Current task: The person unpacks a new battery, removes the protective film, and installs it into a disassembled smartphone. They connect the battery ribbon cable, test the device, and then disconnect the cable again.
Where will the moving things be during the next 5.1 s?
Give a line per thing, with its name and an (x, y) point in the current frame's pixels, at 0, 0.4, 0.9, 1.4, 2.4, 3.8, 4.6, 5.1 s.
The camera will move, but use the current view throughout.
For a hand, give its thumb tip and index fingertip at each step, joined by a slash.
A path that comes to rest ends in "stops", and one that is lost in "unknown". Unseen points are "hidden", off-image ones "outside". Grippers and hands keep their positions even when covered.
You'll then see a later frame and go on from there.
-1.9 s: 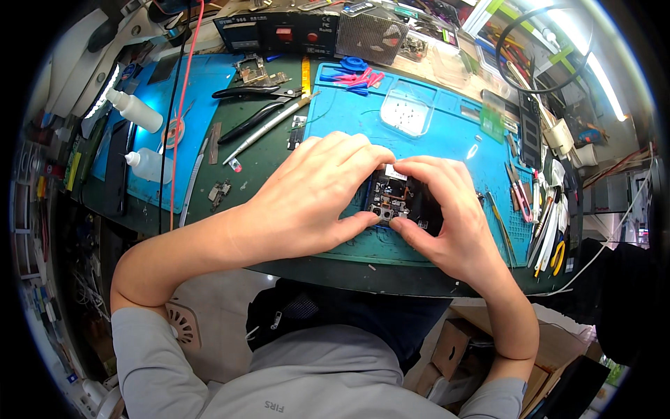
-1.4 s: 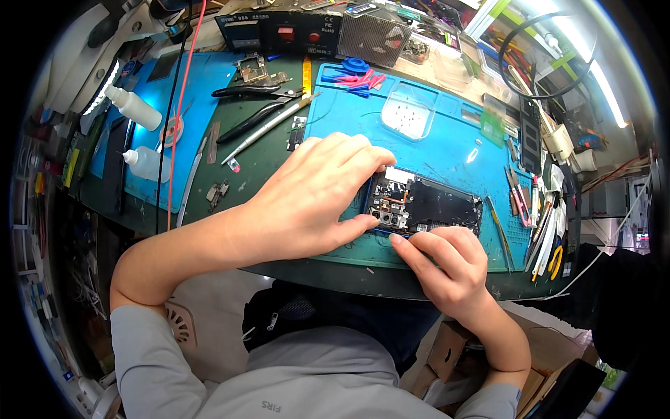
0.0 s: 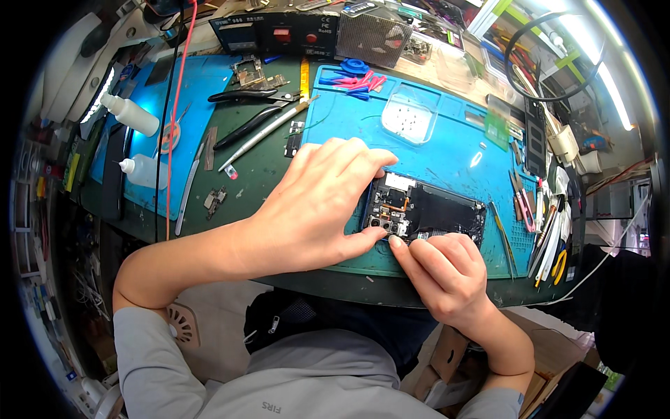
left hand: (368, 227)/(396, 161) (365, 235)/(399, 180) (367, 239)/(398, 192) (346, 229)/(375, 209) (344, 223)/(377, 211) (351, 219)/(378, 201) (359, 244)/(380, 203) (359, 246)/(381, 205)
right hand: (416, 272)/(401, 241) (417, 266)/(406, 237) (410, 239)/(404, 210) (409, 236)/(396, 213) (411, 236)/(394, 213) (433, 219)/(434, 191) (405, 221)/(416, 183) (398, 233)/(407, 186)

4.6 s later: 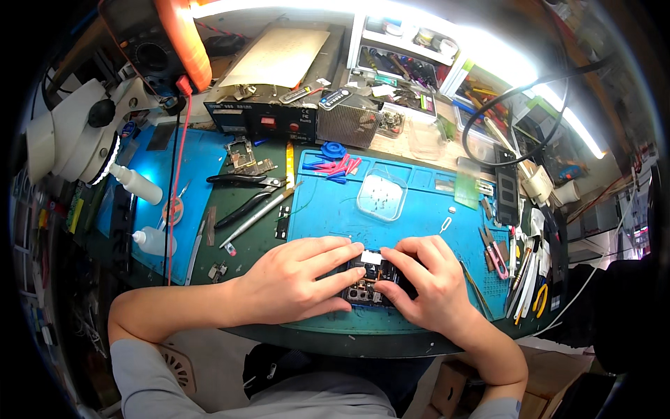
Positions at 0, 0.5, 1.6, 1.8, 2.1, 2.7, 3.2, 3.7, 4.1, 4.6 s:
left hand: (342, 307)/(358, 273) (342, 308)/(358, 275) (342, 313)/(367, 255) (342, 313)/(366, 255) (342, 311)/(365, 257) (340, 311)/(367, 260) (349, 300)/(371, 267) (352, 231)/(353, 223) (354, 164)/(355, 145) (368, 208)/(376, 152)
right hand: (381, 286)/(389, 253) (375, 296)/(381, 257) (384, 288)/(383, 257) (385, 287)/(382, 257) (381, 299)/(387, 260) (378, 315)/(387, 262) (486, 302)/(490, 288) (519, 260)/(523, 261) (512, 252)/(515, 251) (511, 231)/(511, 224)

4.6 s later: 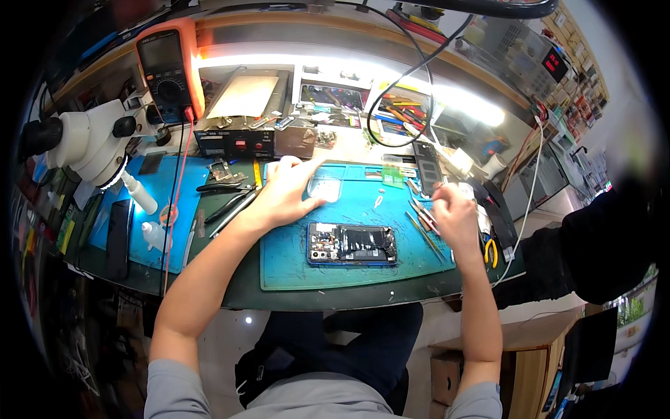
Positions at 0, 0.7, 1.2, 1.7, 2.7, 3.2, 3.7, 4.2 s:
small clear plastic container: (326, 189) (340, 193) (339, 191) (337, 192) (363, 176) stops
precision screwdriver: (431, 199) (364, 182) (368, 199) (366, 206) (401, 172) (398, 173) (402, 181) (363, 193)
left hand: (318, 203)/(318, 160) (330, 213)/(335, 162) (317, 184)/(315, 146) (310, 185)/(314, 163) (322, 205)/(322, 201) (323, 205)/(323, 202) (315, 189)/(316, 183) (322, 202)/(324, 192)
right hand: (437, 198)/(437, 194) (356, 185)/(351, 182) (357, 202)/(354, 187) (360, 208)/(351, 193) (388, 171)/(391, 164) (385, 171)/(386, 161) (396, 161)/(388, 161) (377, 177)/(380, 161)

